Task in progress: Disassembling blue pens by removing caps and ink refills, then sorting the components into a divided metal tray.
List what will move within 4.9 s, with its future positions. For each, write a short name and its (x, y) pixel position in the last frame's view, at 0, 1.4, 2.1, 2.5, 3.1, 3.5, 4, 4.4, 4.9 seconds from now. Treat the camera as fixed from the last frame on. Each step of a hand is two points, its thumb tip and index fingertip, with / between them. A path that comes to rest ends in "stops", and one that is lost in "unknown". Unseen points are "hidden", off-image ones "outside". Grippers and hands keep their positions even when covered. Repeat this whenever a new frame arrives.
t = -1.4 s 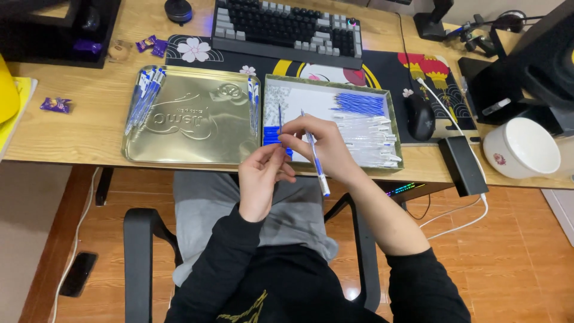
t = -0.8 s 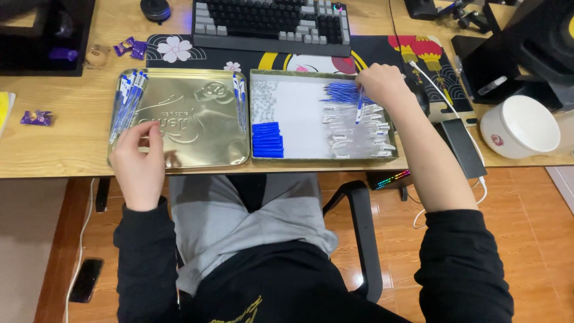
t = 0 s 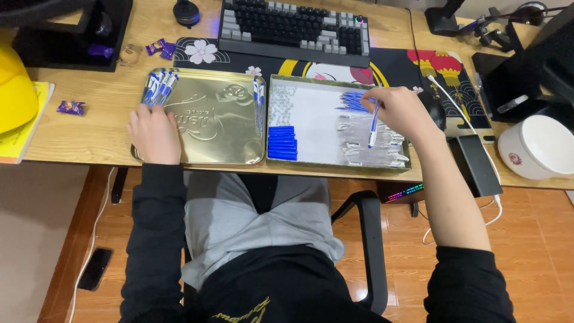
blue and white pen: (374, 124) (345, 169) (365, 198) (338, 196) (340, 195) (327, 201) (376, 190) (300, 166) (295, 169)
clear pen with white clip: hidden (290, 147) (272, 159) (276, 156) (279, 160) (295, 171) (294, 180) (239, 185) (250, 187)
blue pen cap: hidden hidden hidden hidden hidden hidden (329, 166) (277, 150) (272, 149)
left hand: (170, 118)/(160, 114) (259, 160)/(267, 149) (270, 162)/(269, 144) (280, 160)/(271, 142) (283, 163)/(280, 152) (296, 173)/(293, 162) (296, 183)/(302, 170) (235, 177)/(239, 162) (244, 176)/(242, 155)
right hand: (367, 103)/(363, 97) (311, 140)/(307, 121) (336, 158)/(311, 141) (296, 168)/(301, 161) (294, 169)/(295, 163) (299, 175)/(290, 160) (347, 159)/(335, 160) (272, 150)/(271, 142) (268, 154)/(264, 147)

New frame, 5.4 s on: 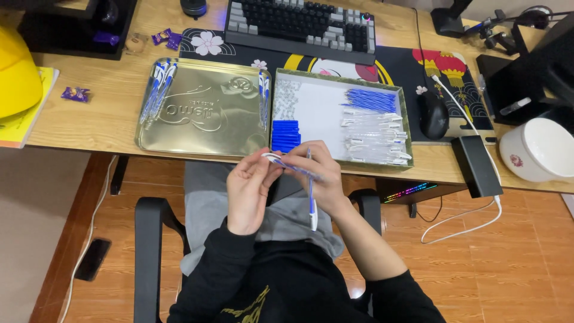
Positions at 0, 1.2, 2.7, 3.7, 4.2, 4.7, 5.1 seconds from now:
blue and white pen: (311, 193) (349, 145) (402, 136) hidden hidden hidden (349, 257)
clear pen with white clip: (289, 166) (316, 102) (385, 134) hidden hidden hidden hidden
blue ink refill: hidden (291, 150) (382, 110) hidden hidden hidden hidden
left hand: (266, 158)/(267, 149) (279, 169)/(285, 164) (275, 184)/(292, 180) (267, 214)/(268, 200) (242, 186)/(243, 181) stops
right hand: (282, 168)/(281, 158) (296, 117)/(311, 130) (383, 126)/(379, 121) (404, 302)/outside unknown

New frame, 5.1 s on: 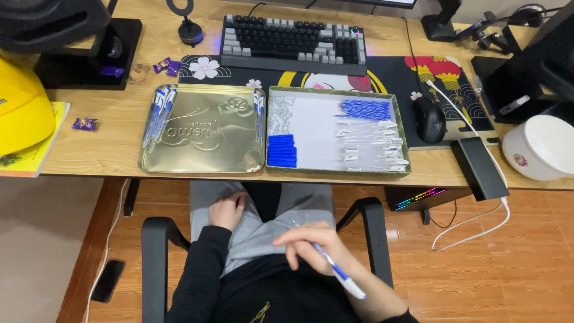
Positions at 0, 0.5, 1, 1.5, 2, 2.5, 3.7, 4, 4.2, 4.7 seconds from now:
blue and white pen: (334, 266) (304, 251) (298, 252) (299, 246) (296, 250) (290, 252) (297, 248) (318, 234) (317, 234) (312, 232)
clear pen with white clip: hidden hidden hidden hidden hidden hidden (186, 114) (280, 205) (281, 209) (283, 209)
left hand: (242, 199)/(244, 195) (243, 199)/(243, 198) (242, 200)/(242, 198) (262, 218)/(269, 214) (174, 127)/(166, 118) (169, 126)/(159, 127) (177, 144)/(179, 117) (248, 211)/(267, 199) (270, 219)/(281, 203) (280, 216)/(285, 200)
right hand: (294, 241)/(276, 244) (276, 227)/(259, 227) (271, 228)/(254, 230) (274, 226)/(259, 226) (266, 231)/(251, 232) (261, 234)/(246, 234) (267, 227)/(252, 228) (292, 206)/(289, 193) (289, 209)/(286, 201) (284, 209)/(285, 203)

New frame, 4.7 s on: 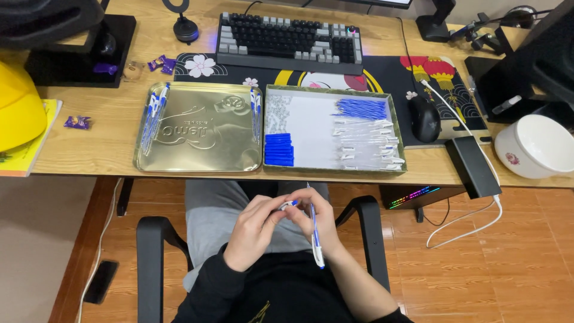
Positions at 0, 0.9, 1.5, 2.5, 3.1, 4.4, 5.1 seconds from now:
blue and white pen: (315, 229) (324, 214) (319, 221) (286, 180) (289, 181) (308, 192) (348, 143)
clear pen with white clip: (285, 206) (275, 173) (280, 184) (248, 182) (253, 196) (287, 150) (323, 99)
left hand: (283, 213)/(287, 197) (278, 176)/(274, 163) (283, 186)/(277, 176) (249, 185)/(246, 176) (245, 187)/(241, 169) (274, 180)/(279, 177) (279, 185)/(284, 181)
right hand: (287, 206)/(287, 200) (287, 186)/(291, 181) (299, 189)/(287, 178) (265, 160)/(267, 157) (268, 161)/(267, 159) (276, 163)/(275, 158) (311, 123)/(304, 121)

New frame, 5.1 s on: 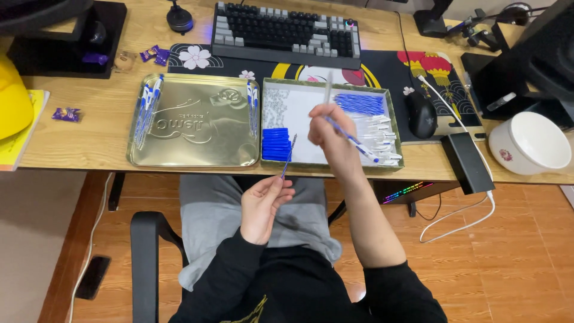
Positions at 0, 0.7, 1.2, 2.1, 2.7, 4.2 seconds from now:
blue and white pen: (352, 139) (315, 106) (344, 146) (408, 153) (419, 161) (335, 214)
clear pen with white clip: (327, 94) (294, 96) (307, 121) (375, 140) hidden hidden
blue ink refill: (289, 158) (270, 161) (296, 120) hidden hidden hidden
clear pen with white clip: hidden hidden hidden hidden (254, 107) (301, 190)
left hand: (280, 180)/(285, 177) (266, 181)/(271, 176) (273, 183)/(286, 172) (268, 189)/(284, 183) (245, 128)/(252, 110) (296, 200)/(303, 193)
right hand: (315, 119)/(307, 117) (288, 109)/(290, 107) (310, 126)/(303, 122) (387, 144)/(388, 134) (386, 138)/(382, 132) (300, 194)/(295, 188)

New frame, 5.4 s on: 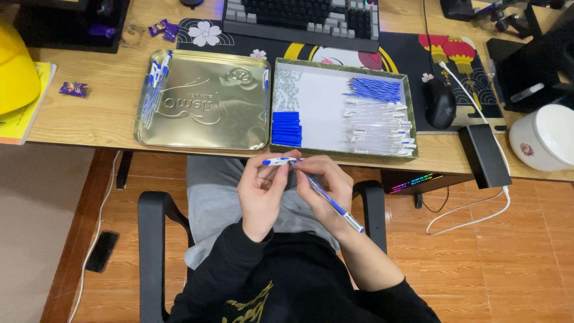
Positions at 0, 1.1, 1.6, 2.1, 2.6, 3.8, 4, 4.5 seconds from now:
blue and white pen: (329, 199) (335, 197) (331, 200) (328, 198) (334, 207) (304, 121) (308, 115) (322, 208)
clear pen with white clip: (283, 161) (287, 165) (281, 163) (277, 165) (303, 178) (294, 190) (297, 192) (287, 183)
left hand: (287, 167)/(282, 155) (288, 169)/(286, 158) (283, 167)/(277, 152) (282, 167)/(275, 158) (306, 184)/(304, 172) (295, 183)/(295, 162) (293, 181)/(296, 162) (265, 165)/(272, 165)
right hand: (297, 171)/(297, 167) (297, 177)/(296, 172) (296, 175)/(298, 171) (292, 173)/(292, 169) (308, 176)/(301, 171) (274, 107)/(275, 107) (278, 97)/(276, 101) (287, 185)/(283, 174)

